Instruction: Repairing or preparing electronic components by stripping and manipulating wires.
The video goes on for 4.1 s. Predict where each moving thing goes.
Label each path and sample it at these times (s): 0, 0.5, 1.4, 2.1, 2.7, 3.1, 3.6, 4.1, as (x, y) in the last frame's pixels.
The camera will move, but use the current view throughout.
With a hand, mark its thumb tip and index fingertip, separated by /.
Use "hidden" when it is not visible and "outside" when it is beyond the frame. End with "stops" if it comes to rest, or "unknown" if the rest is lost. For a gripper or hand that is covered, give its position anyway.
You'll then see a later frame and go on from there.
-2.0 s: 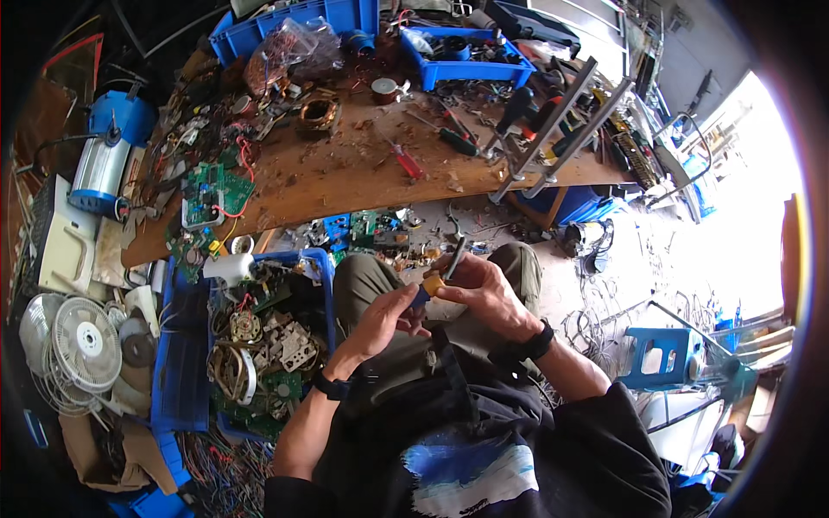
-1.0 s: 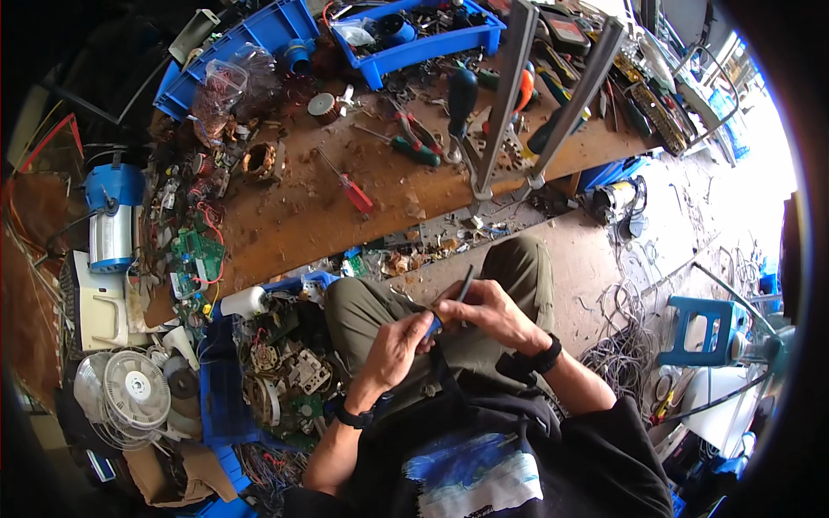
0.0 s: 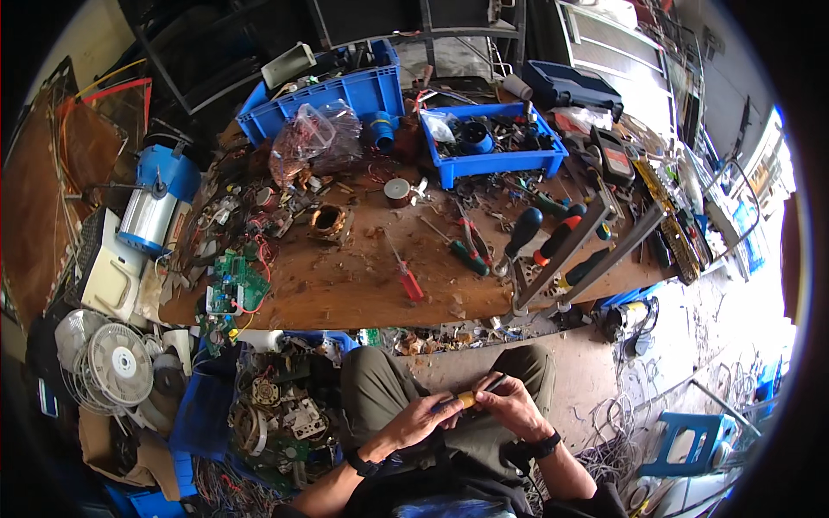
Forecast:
blue connector with colored wires: (443, 407) (455, 404) (450, 408) (461, 405) (459, 405) (461, 406) (467, 400) (456, 403)
yellow connector cap: (465, 400) (468, 398) (465, 399) (473, 395) (474, 397) (477, 399) (481, 391) (471, 397)
left hand: (458, 401)/(459, 413) (463, 403)/(469, 407) (469, 401)/(467, 391) (469, 402)/(471, 395) (472, 415)/(462, 382) (468, 409)/(486, 386) (462, 396)/(471, 407) (462, 406)/(462, 393)

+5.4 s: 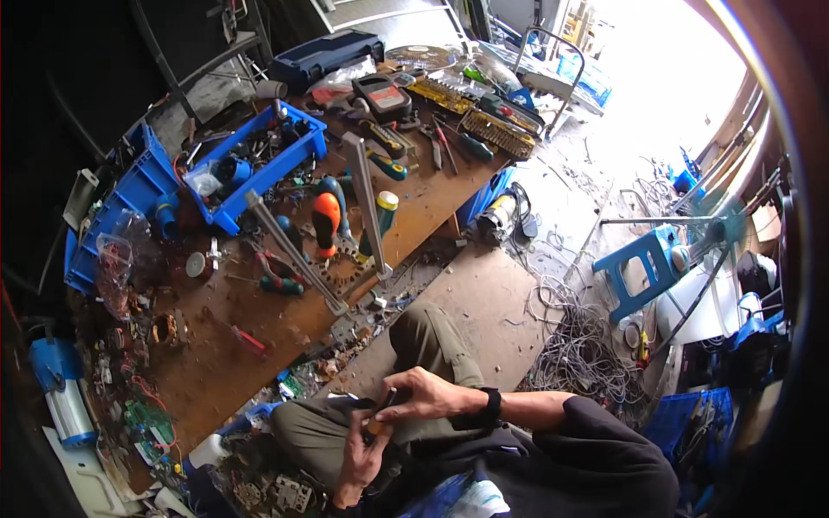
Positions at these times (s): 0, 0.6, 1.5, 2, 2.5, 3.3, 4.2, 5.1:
blue connector with colored wires: (368, 436) (372, 442) (393, 435) (350, 425) (351, 415) hidden (395, 398) (375, 437)
yellow connector cap: (378, 427) (380, 428) (410, 423) (484, 318) (524, 350) (533, 275) hidden hidden
gray cable sheath: (387, 399) (386, 400) (366, 397) (354, 395) (348, 388) (370, 386) (403, 359) (372, 400)
black connector sleeve: hidden hidden hidden (355, 411) hidden hidden (404, 385) hidden
left hand: (388, 425)/(380, 416) (373, 420)/(376, 416) (406, 439)/(393, 425) (366, 414)/(364, 413) (355, 406)/(365, 410) (377, 400)/(383, 410) (404, 398)/(403, 386) (385, 433)/(379, 417)
right hand: (382, 418)/(384, 408) (379, 419)/(387, 407) (408, 442)/(407, 423) (492, 312)/(480, 317) (519, 354)/(522, 352) (539, 269)/(532, 271) (409, 368)/(405, 366) (390, 416)/(389, 401)

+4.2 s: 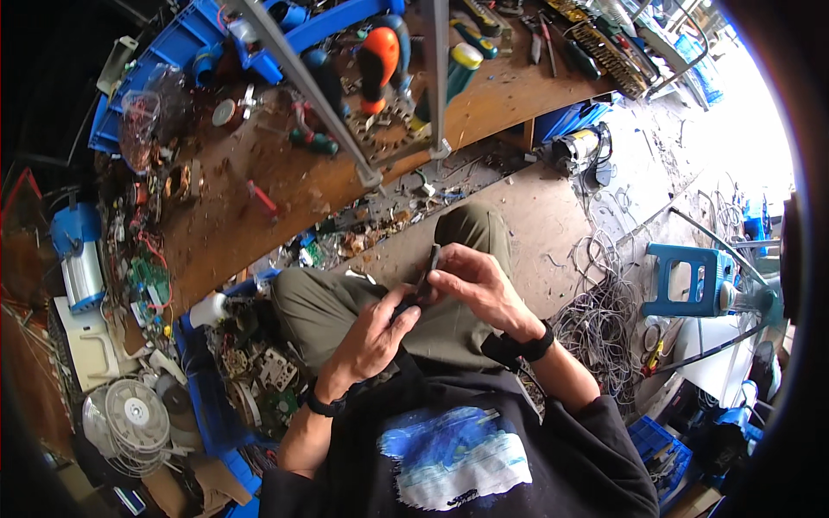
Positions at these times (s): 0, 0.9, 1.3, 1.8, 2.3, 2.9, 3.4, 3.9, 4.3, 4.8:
blue connector with colored wires: (407, 306) (370, 342) (380, 340) hidden hidden hidden (388, 427) hidden hidden hidden
gray cable sheath: (431, 263) (380, 299) (388, 312) (403, 341) (399, 383) (402, 371) (393, 408) (411, 349) (414, 372) (436, 427)
left hand: (417, 309)/(421, 293) (382, 341)/(382, 321) (391, 341)/(389, 317) (408, 373)/(390, 363) (392, 425)/(378, 415) (395, 397)/(391, 386) (371, 442)/(376, 433) (399, 387)/(394, 376) (392, 407)/(390, 399) (364, 446)/(367, 444)
right hand: (435, 275)/(430, 272) (395, 324)/(399, 306) (397, 329)/(424, 310) (419, 371)/(428, 362) (427, 426)/(436, 413) (416, 400)/(435, 391) (419, 448)/(428, 435) (407, 380)/(419, 391) (417, 401)/(451, 405) (449, 442)/(494, 420)

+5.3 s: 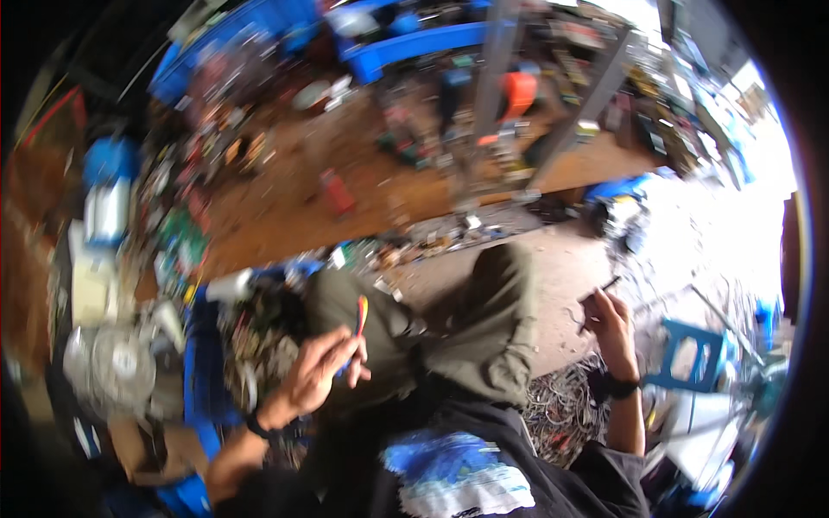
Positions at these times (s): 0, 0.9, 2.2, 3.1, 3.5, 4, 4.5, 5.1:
blue connector with colored wires: (350, 355) (389, 311) (407, 331) (395, 327) (402, 329) (416, 334) (439, 320) (436, 331)
gray cable sheath: (602, 289) (689, 249) hidden hidden hidden hidden hidden hidden
black connector sleeve: hidden hidden (398, 320) (386, 317) (393, 319) (400, 317) (406, 318) (413, 329)
left hand: (350, 341)/(357, 357) (384, 303)/(393, 309) (394, 329)/(415, 317) (379, 317)/(401, 311) (383, 318)/(407, 313) (384, 309)/(399, 298) (397, 321)/(395, 294) (419, 336)/(424, 315)
right hand: (599, 293)/(589, 309) (676, 268)/(678, 261) (417, 339)/(402, 348) (396, 337)/(396, 351) (404, 341)/(399, 356) (429, 332)/(405, 349) (442, 324)/(432, 319) (433, 337)/(446, 348)

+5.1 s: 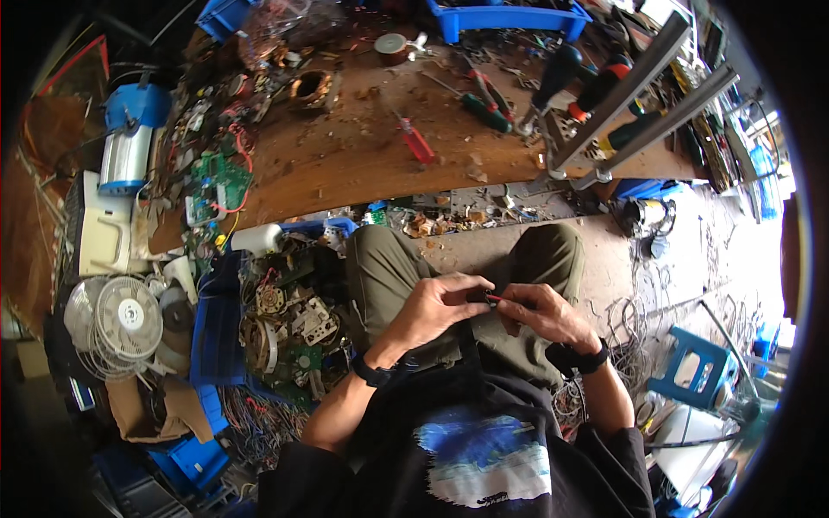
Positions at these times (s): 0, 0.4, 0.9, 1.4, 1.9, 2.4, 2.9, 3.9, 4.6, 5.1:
blue connector with colored wires: (501, 299) (587, 267) (531, 282) (535, 278) (521, 287) (454, 276) (508, 265) (485, 280) (493, 274) (483, 265)
black connector sleeve: (477, 295) (431, 282) (499, 284) (543, 246) (637, 250) (620, 329) hidden hidden hidden hidden
left hand: (483, 302)/(488, 282) (448, 293)/(447, 268) (513, 295)/(494, 272) (531, 291)/(526, 269) (527, 298)/(521, 278) (457, 282)/(456, 272) (513, 278)/(510, 256) (481, 289)/(489, 265) (487, 290)/(496, 257) (460, 257)/(473, 242)
right hand: (500, 304)/(507, 318) (583, 253)/(579, 273) (514, 278)/(516, 275) (553, 253)/(546, 233) (645, 261)/(644, 249) (628, 323)/(628, 325) (682, 246)/(675, 237) (514, 309)/(513, 293) (520, 309)/(521, 293) (510, 297)/(510, 294)

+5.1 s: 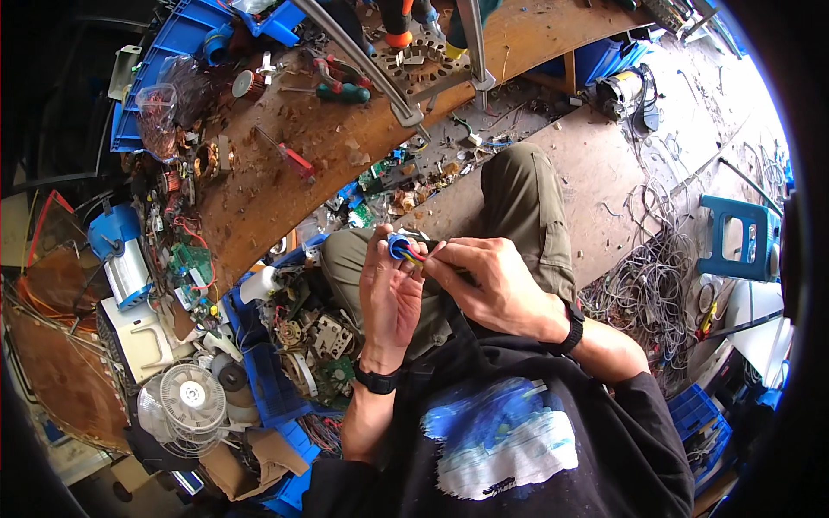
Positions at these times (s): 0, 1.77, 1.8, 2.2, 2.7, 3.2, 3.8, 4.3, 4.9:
blue connector with colored wires: (399, 247) (369, 259) (369, 259) (406, 265) (426, 254) (426, 251) (438, 253) stops
left hand: (380, 247)/(390, 225) (351, 265)/(349, 236) (349, 265)/(347, 237) (396, 275)/(384, 243) (424, 262)/(420, 234) (421, 260)/(415, 232) (432, 268)/(437, 238) (436, 266)/(419, 241) (442, 265)/(432, 245)
right hand: (431, 273)/(437, 266) (420, 265)/(429, 260) (418, 265)/(428, 261) (425, 243)/(435, 230) (464, 275)/(466, 257) (464, 315)/(457, 307) (463, 261)/(474, 209) (468, 238)/(463, 214) (464, 249)/(444, 239)

